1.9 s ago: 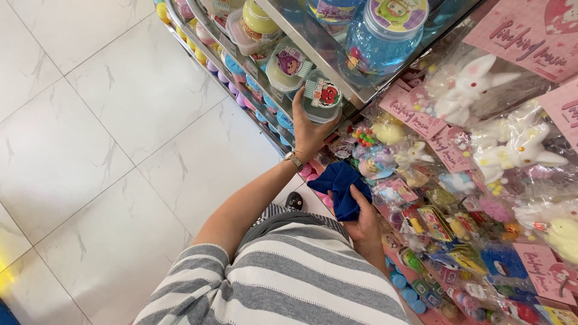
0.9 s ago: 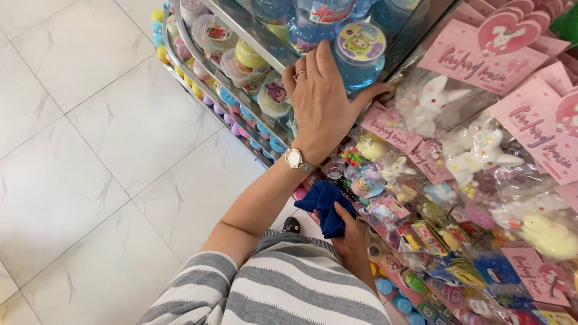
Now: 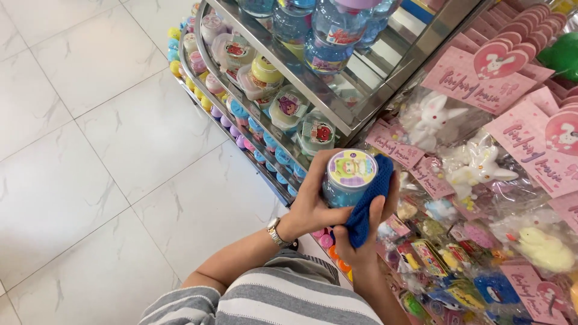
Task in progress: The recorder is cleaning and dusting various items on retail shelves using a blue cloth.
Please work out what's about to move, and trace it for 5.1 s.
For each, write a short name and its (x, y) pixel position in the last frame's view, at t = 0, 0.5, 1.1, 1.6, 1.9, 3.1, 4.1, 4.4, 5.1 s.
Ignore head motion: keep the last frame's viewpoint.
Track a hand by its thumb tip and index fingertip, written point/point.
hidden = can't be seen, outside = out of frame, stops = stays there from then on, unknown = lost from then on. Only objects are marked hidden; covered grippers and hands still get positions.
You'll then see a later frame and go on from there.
blue cloth: (370, 203) (348, 201) (355, 207) (386, 189) (360, 193) (356, 199) (362, 188) (360, 200) (349, 198)
blue slime jar with yellow lid sticker: (349, 178) (324, 173) (328, 186) (350, 191) (338, 121) (381, 86) stops
white and purple slime jar: (357, 3) (357, 3) (357, 3) (357, 3) (357, 3) hidden (330, 183) (338, 183) (398, 50)
left hand: (354, 208)/(341, 153) (340, 202)/(320, 152) (344, 212)/(328, 160) (368, 220)/(337, 161) (365, 144)/(327, 94) unknown
right hand: (339, 223)/(378, 187) (335, 220)/(362, 180) (343, 218)/(360, 190) (396, 193)/(365, 170) (376, 188)/(366, 169) (368, 191)/(357, 172) (357, 199)/(349, 173) (356, 216)/(343, 195) (355, 199)/(359, 176)

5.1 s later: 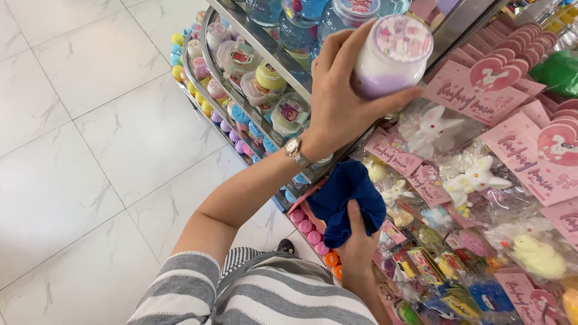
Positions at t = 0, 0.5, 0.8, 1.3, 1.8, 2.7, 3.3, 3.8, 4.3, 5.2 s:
blue cloth: (347, 200) (335, 201) (333, 201) (331, 199) (321, 205) (327, 188) (330, 192) (302, 169) (333, 189) (319, 198)
white and purple slime jar: (392, 57) (389, 57) (382, 55) (478, 190) stops
blue slime jar with pink character lid: hidden hidden hidden hidden hidden (286, 73) (296, 166) (283, 178) (290, 175) (347, 59)
left hand: (413, 97)/(374, 23) (411, 85)/(368, 24) (403, 92)/(355, 30) (295, 54)/(255, 25) outside (312, 116)/(271, 49) (309, 192)/(299, 143) (299, 178)/(292, 147) (310, 207)/(293, 155) (356, 97)/(341, 26)
right hand: (352, 202)/(356, 180) (342, 204)/(344, 186) (340, 203)/(345, 188) (337, 200)/(336, 185) (326, 203)/(326, 187) (341, 188)/(336, 173) (336, 174)/(326, 162) (290, 170)/(296, 149) (333, 200)/(319, 182) (335, 195)/(331, 173)

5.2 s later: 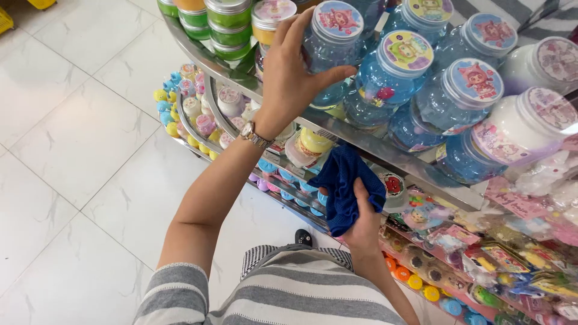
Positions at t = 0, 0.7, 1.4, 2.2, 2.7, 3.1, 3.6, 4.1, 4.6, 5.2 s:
blue cloth: (345, 187) (345, 188) (342, 191) (355, 205) (355, 204) (324, 197) (363, 192) (350, 195) (354, 196) (351, 213)
blue slime jar with pink character lid: (332, 38) (347, 47) stops
blue slime jar with yellow lid sticker and red charm: (393, 70) (393, 70) (397, 70) (329, 196) (301, 192) (315, 213) (320, 190) (420, 67) (419, 90) (419, 90)
left hand: (351, 74)/(314, 7) (359, 96)/(335, 16) (394, 114)/(397, 37) (351, 228)/(307, 164) (313, 208)/(283, 168) (326, 224)/(311, 186) (342, 216)/(300, 158) (419, 102)/(398, 27) (417, 117)/(389, 44) (409, 171)/(390, 88)
right hand: (361, 179)/(349, 158) (357, 179)/(344, 164) (355, 181)/(342, 166) (369, 188)/(333, 179) (351, 203)/(344, 180) (318, 201)/(309, 184) (337, 203)/(347, 176) (360, 189)/(352, 175) (366, 190)/(356, 179) (359, 196)/(350, 185)

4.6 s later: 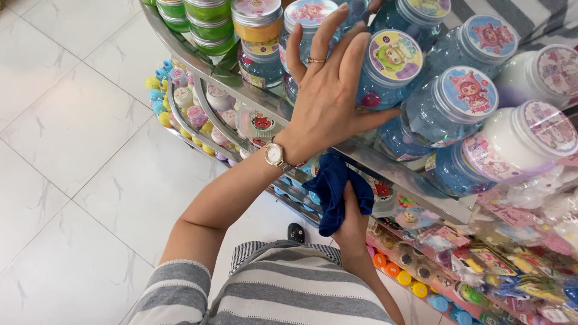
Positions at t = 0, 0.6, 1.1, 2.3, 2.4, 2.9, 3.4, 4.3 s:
blue cloth: (338, 190) (336, 207) (312, 202) (248, 191) (255, 201) (274, 199) (227, 164) (263, 177)
clear square tub with red sticker: (259, 124) (259, 124) (259, 124) (259, 124) (259, 124) (253, 149) (173, 149) (177, 155)
left hand: (393, 112)/(362, 36) (383, 166)/(358, 83) (238, 212)/(207, 193) (225, 170)/(199, 138) (254, 164)/(230, 121) (265, 169)/(253, 129) (206, 170)/(168, 136) (215, 178)/(168, 150)
right hand: (349, 184)/(341, 173) (343, 190)/(335, 179) (317, 191)/(308, 184) (248, 182)/(244, 178) (256, 182)/(255, 175) (277, 185)/(274, 181) (227, 170)/(229, 150) (270, 161)/(259, 152)

